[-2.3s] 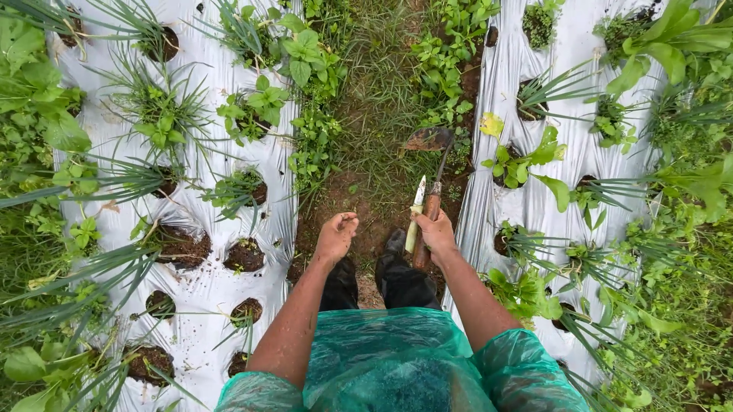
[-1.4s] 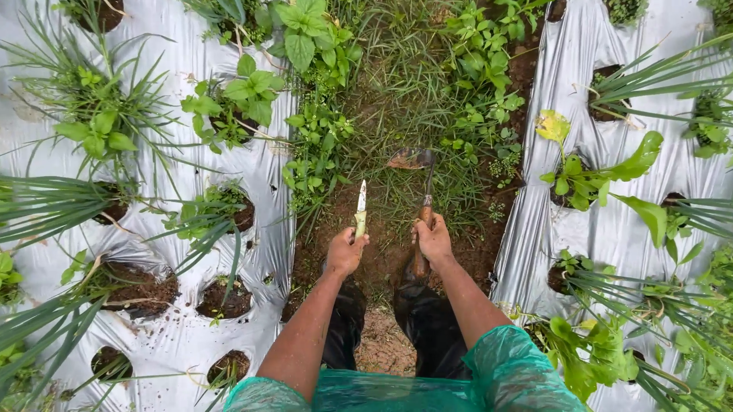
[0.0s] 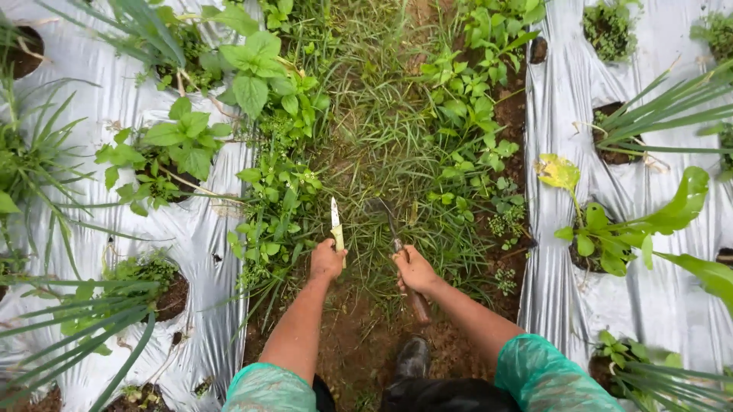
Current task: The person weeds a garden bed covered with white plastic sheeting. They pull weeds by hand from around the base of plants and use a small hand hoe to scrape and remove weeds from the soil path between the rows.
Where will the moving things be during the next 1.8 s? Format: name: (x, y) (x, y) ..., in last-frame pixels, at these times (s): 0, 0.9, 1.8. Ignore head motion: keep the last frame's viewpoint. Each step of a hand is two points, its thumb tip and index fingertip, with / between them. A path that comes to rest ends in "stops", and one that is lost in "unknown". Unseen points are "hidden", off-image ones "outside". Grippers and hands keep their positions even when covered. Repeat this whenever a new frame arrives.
small hand hoe with wooden handle: (397, 250) (402, 244) (409, 239)
left hand: (350, 252)/(337, 245) (338, 246)/(327, 234) (332, 248)/(322, 236)
right hand: (394, 257)/(404, 252) (398, 251)/(397, 254) (403, 241)/(400, 246)

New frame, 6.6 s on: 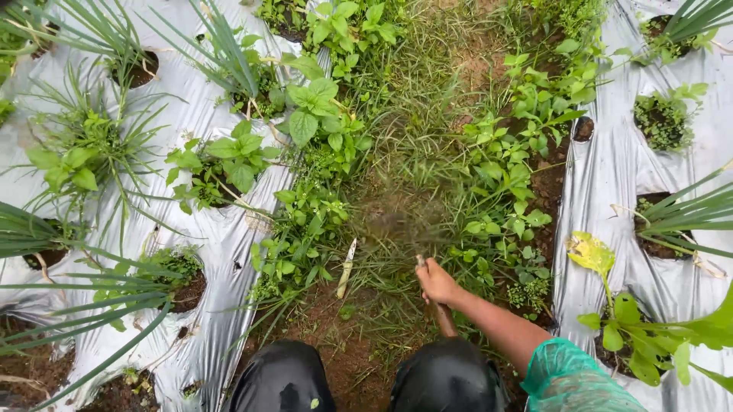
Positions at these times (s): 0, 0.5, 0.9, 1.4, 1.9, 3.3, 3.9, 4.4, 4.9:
small hand hoe with wooden handle: (423, 265) (435, 224) (418, 259) (416, 274) (413, 273) (432, 293) (423, 264) (426, 267) (419, 282)
small knife with pale yellow handle: (346, 269) (346, 269) (346, 269) (346, 269) (346, 269) (337, 267) (354, 260) (370, 281) hidden
right hand: (421, 267)/(420, 273) (428, 226)/(429, 235) (415, 262)/(415, 273) (410, 277)/(412, 284) (408, 272)/(407, 281) (423, 291)/(427, 293) (419, 262)/(415, 262) (422, 264)/(417, 265) (414, 274)/(413, 277)

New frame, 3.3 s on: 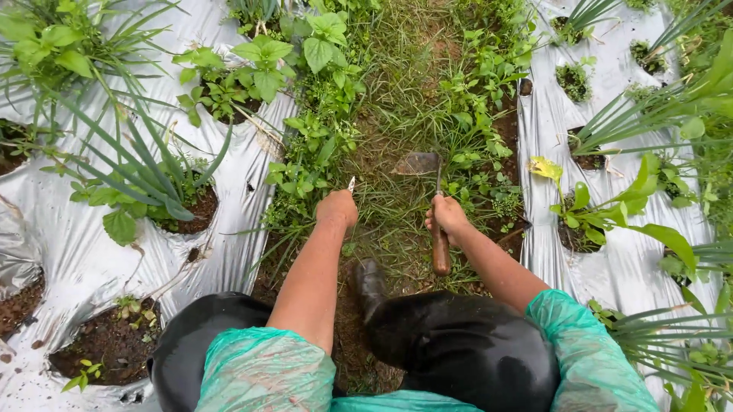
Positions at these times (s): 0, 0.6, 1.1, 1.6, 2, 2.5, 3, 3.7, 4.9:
small hand hoe with wooden handle: (439, 204) (427, 182) (429, 185) (423, 201) (429, 197) (433, 187) (424, 197) (425, 203) (410, 205)
small knife with pale yellow handle: (349, 190) (347, 201) (365, 219) hidden hidden hidden hidden (389, 225) (389, 225)
left hand: (350, 210)/(350, 210) (352, 223)/(334, 216) (364, 232)/(358, 220) (404, 243)/(400, 234) (372, 219)/(371, 218) (357, 208)/(354, 204) (364, 208)/(355, 201) (384, 194)/(382, 171) (351, 187)/(347, 186)
right hand: (432, 201)/(432, 208) (424, 180)/(418, 184) (426, 182)/(419, 186) (419, 193)/(416, 199) (427, 192)/(421, 197) (431, 184)/(424, 186) (423, 195)/(416, 198) (425, 199)/(418, 203) (409, 202)/(403, 205)

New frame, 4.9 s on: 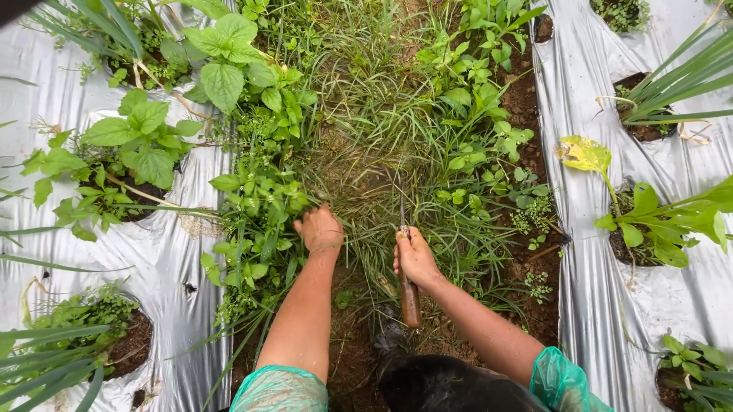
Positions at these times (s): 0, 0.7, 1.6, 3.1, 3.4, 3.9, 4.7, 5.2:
small hand hoe with wooden handle: (404, 238) (389, 243) (405, 233) (384, 252) (418, 218) (417, 218) (390, 250) (384, 255)
bunch of grassy weeds: (339, 208) (327, 232) (341, 236) (334, 231) (334, 231) (332, 232) (328, 237) (325, 237)
left hand: (333, 216)/(329, 214) (344, 236)/(344, 243) (347, 232)/(347, 239) (343, 232)/(343, 239) (348, 230)/(346, 235) (343, 227)/(345, 236) (340, 229)/(338, 232) (342, 230)/(335, 228)
right hand: (401, 236)/(396, 238) (386, 239)/(381, 247) (402, 232)/(394, 235) (380, 247)/(377, 258) (413, 216)/(407, 220) (412, 217)/(404, 221) (385, 248)/(382, 256) (380, 254)/(377, 264)

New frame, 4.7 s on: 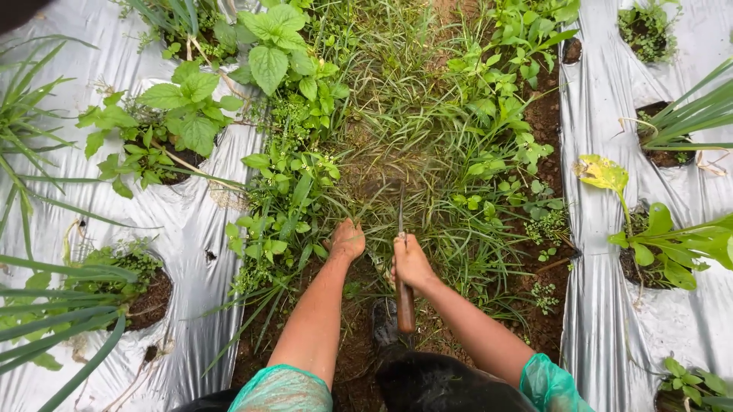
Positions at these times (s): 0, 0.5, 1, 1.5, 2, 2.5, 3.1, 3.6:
small hand hoe with wooden handle: (402, 243) (396, 246) (404, 242) (410, 238) (421, 231) (427, 228) (406, 260) (433, 242)
bunch of grassy weeds: (353, 214) (353, 213) (354, 211) (355, 212) (354, 212) (350, 213) (346, 207) (327, 204)
left hand: (355, 219)/(352, 222) (357, 220)/(349, 218) (360, 218)/(359, 225) (358, 219)/(355, 226) (361, 221)/(353, 220) (356, 220)/(348, 218) (359, 214)/(344, 206) (311, 205)/(306, 210)
right hand: (398, 241)/(394, 248) (393, 245)/(389, 255) (399, 241)/(397, 249) (408, 238)/(403, 245) (419, 234)/(411, 238) (423, 228)/(415, 234) (407, 259)/(401, 269) (431, 241)/(422, 243)

